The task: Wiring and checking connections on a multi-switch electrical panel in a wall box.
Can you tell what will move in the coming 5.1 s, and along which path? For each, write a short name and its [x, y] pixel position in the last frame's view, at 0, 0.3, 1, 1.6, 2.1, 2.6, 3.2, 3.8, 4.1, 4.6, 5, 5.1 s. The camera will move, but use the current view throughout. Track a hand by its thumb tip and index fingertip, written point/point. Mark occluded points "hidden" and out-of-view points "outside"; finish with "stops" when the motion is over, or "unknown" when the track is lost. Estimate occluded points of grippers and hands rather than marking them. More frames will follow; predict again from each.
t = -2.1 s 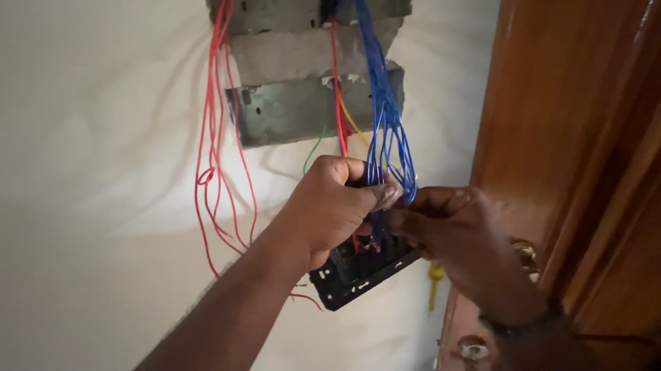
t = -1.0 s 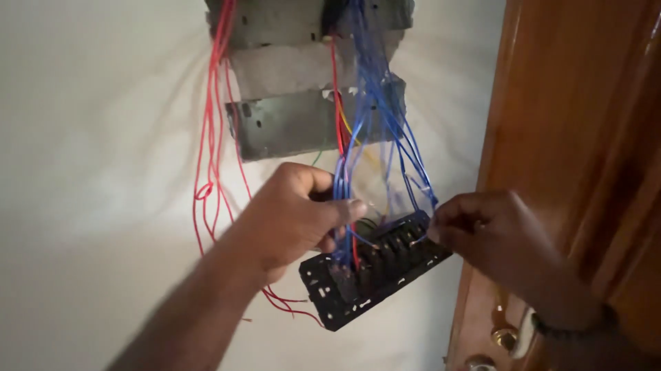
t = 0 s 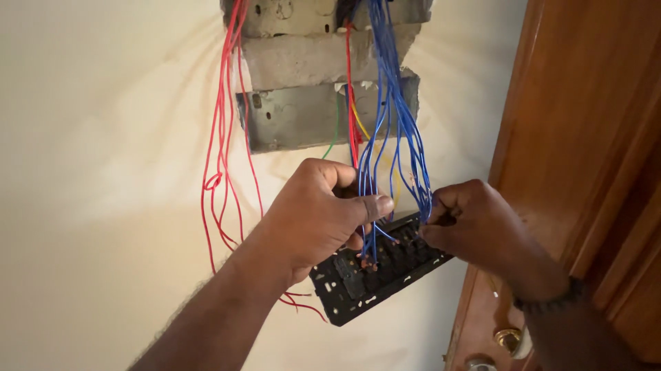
bundle of blue wires: [393, 139] [393, 138] [398, 131] [400, 130] [402, 129] [401, 131] [393, 131] [397, 138] stops
yellow tester screwdriver: [492, 281] [494, 282] [491, 275] [474, 249] [453, 248] [442, 255] [454, 267] [466, 278] [471, 283] stops
left hand: [391, 203]/[382, 213] [390, 204]/[384, 206] [390, 200]/[387, 193] [397, 192]/[391, 210] [398, 192]/[407, 197] [394, 202]/[408, 202] [391, 198]/[381, 203] [392, 202]/[393, 204] [392, 202]/[391, 206] stops
right hand: [421, 232]/[434, 235] [422, 234]/[437, 237] [443, 219]/[443, 235] [439, 197]/[428, 211] [423, 196]/[424, 207] [424, 213]/[419, 216] [449, 241]/[446, 235] [428, 222]/[430, 219] [420, 225]/[425, 222] stops

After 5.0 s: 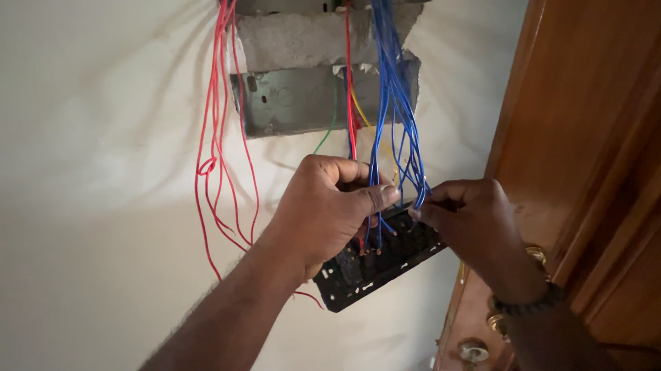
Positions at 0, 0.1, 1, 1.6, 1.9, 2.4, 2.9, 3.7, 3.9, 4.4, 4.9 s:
bundle of blue wires: [397, 124] [396, 124] [404, 115] [400, 124] [397, 123] [397, 125] [390, 122] [386, 121] [388, 120] [408, 126] [413, 124]
yellow tester screwdriver: [463, 270] [463, 271] hidden [476, 274] [469, 266] [478, 261] [467, 250] [466, 260] [469, 264] [478, 277] [473, 276]
left hand: [395, 191]/[395, 195] [395, 191]/[394, 195] [392, 198]/[401, 187] [403, 198]/[404, 190] [401, 196]/[396, 194] [403, 196]/[400, 201] [396, 192]/[390, 202] [392, 199]/[391, 197] [391, 198]/[386, 197] [435, 196]/[433, 213] [427, 198]/[413, 214]
right hand: [415, 209]/[421, 211] [416, 209]/[421, 210] [486, 197]/[508, 201] [408, 215]/[411, 212] [408, 214]/[411, 212] [414, 209]/[421, 207] [403, 211]/[418, 214] [402, 214]/[414, 214] [414, 211]/[424, 217] [429, 221]/[425, 215] [477, 269]/[474, 261]

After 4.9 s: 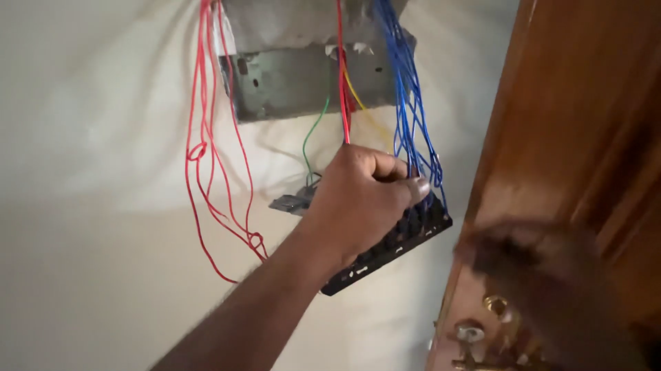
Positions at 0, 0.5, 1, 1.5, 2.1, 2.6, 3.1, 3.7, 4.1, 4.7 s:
bundle of blue wires: [409, 108] [408, 111] [401, 111] [401, 112] [404, 110] [406, 112] [396, 100] [391, 91] stops
black multi-switch panel: [385, 243] [379, 249] [374, 248] [373, 249] [376, 240] [373, 231] [371, 243] stops
yellow tester screwdriver: [470, 264] [466, 262] [459, 255] [454, 259] [452, 283] [450, 306] [446, 316] hidden hidden hidden
left hand: [423, 185]/[409, 202] [411, 184]/[398, 196] [403, 184]/[384, 198] [396, 191]/[394, 194] [386, 198]/[383, 197] [426, 199]/[420, 201] [415, 215]/[403, 218] [402, 207]/[387, 213] stops
right hand: [475, 256]/[472, 248] [412, 199]/[412, 187] [403, 194]/[409, 195] [406, 194]/[408, 192] [433, 243]/[432, 241] [426, 237]/[421, 250] [444, 249]/[432, 260] [442, 318]/[437, 326] [432, 318]/[431, 327] [442, 334]/[438, 335]

